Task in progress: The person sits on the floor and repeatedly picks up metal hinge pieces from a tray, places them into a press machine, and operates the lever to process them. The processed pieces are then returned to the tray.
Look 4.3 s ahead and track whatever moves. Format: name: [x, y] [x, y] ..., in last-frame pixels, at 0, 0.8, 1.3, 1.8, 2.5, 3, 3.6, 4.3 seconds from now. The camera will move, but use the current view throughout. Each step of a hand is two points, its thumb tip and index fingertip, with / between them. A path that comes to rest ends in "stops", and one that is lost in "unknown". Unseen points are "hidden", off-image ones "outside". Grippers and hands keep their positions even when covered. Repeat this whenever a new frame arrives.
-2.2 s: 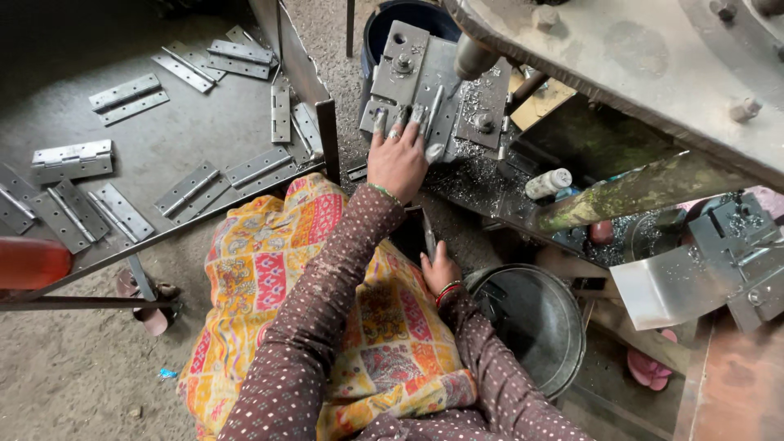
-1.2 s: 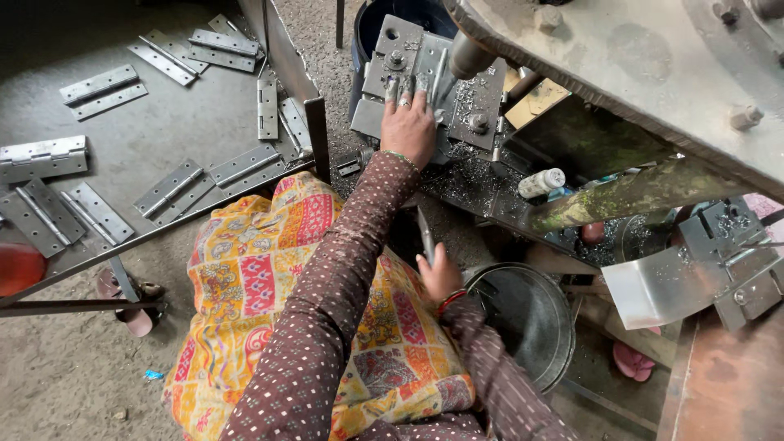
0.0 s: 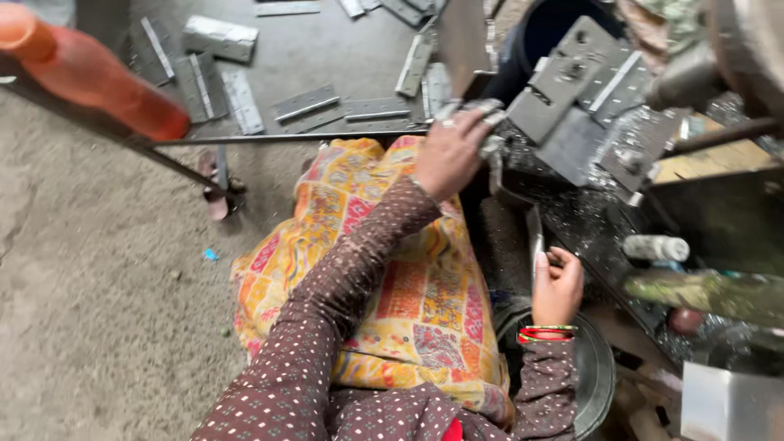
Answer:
steel butt hinge: [307, 109] [293, 93] [299, 104] [301, 109] [432, 105] [574, 156] [582, 136] [582, 130]
metal press lever handle: [537, 245] [529, 243] [528, 241] [529, 245] [526, 240] [526, 243] [530, 239] [501, 249]
left hand: [480, 148]/[489, 121] [291, 98]/[291, 96] [286, 89]/[292, 61] [318, 87]/[317, 40] [408, 84]/[403, 49] [526, 174]/[533, 142] [546, 171]/[551, 153] [542, 166]/[542, 153]
right hand: [541, 258]/[553, 255] [532, 256]/[542, 253] [530, 255]/[539, 253] [530, 256]/[539, 256] [526, 254]/[536, 253] [526, 254]/[538, 252] [528, 254]/[540, 252] [485, 261]/[505, 258]

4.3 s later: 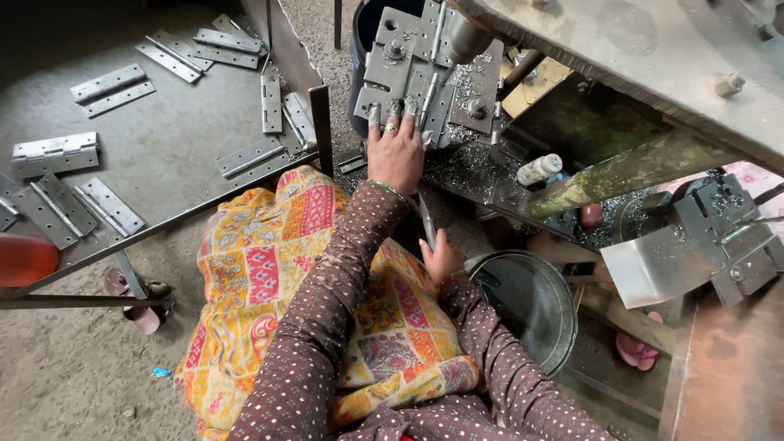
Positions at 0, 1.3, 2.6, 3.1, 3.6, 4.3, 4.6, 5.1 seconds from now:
steel butt hinge: [428, 100] [432, 94] [438, 63] [443, 153] [411, 94] [442, 106] [438, 100] [437, 87]
metal press lever handle: [429, 228] [426, 236] [430, 227] [441, 213] [441, 212] [443, 213] [435, 225] [435, 217]
left hand: [414, 143]/[411, 132] [418, 143]/[415, 131] [420, 99]/[418, 102] [427, 166]/[430, 154] [424, 125]/[426, 104] [439, 144]/[427, 123] [427, 135]/[421, 119] [435, 124]/[424, 108]
right hand: [419, 244]/[436, 234] [416, 250]/[433, 242] [424, 244]/[439, 241] [447, 223]/[458, 214] [445, 222]/[455, 218] [443, 228]/[460, 219] [426, 243]/[446, 233] [431, 245]/[451, 242]

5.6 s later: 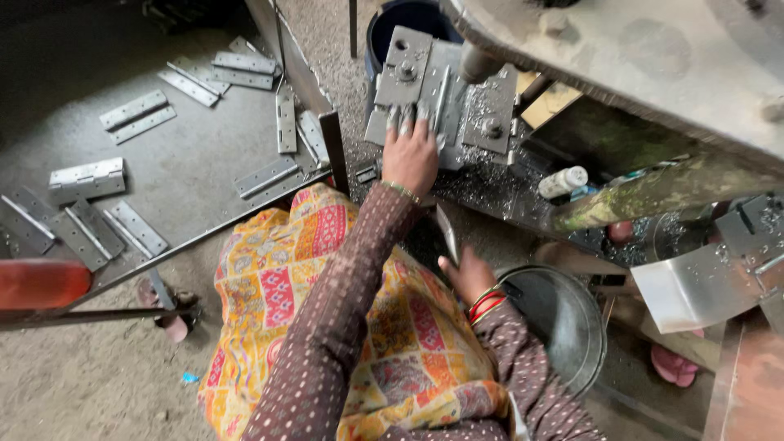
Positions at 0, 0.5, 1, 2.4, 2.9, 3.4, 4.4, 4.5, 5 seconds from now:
steel butt hinge: [441, 98] [443, 84] [453, 62] [445, 54] stops
steel butt hinge: [270, 180] [270, 180] [270, 180] [220, 188] [216, 191] [240, 160] [437, 125] stops
left hand: [428, 141]/[425, 131] [431, 130]/[426, 119] [434, 128]/[433, 120] [204, 171]/[202, 159] [215, 166]/[197, 155] [208, 145]/[194, 127] [434, 152]/[423, 133] [432, 158]/[422, 137] [426, 155]/[421, 134]
right hand: [442, 258]/[463, 248] [436, 258]/[456, 249] [438, 253]/[453, 251] [454, 242]/[468, 233] [454, 241]/[468, 233] [445, 246]/[462, 238] [442, 251]/[465, 239] [442, 253]/[460, 243] [445, 252]/[465, 248]

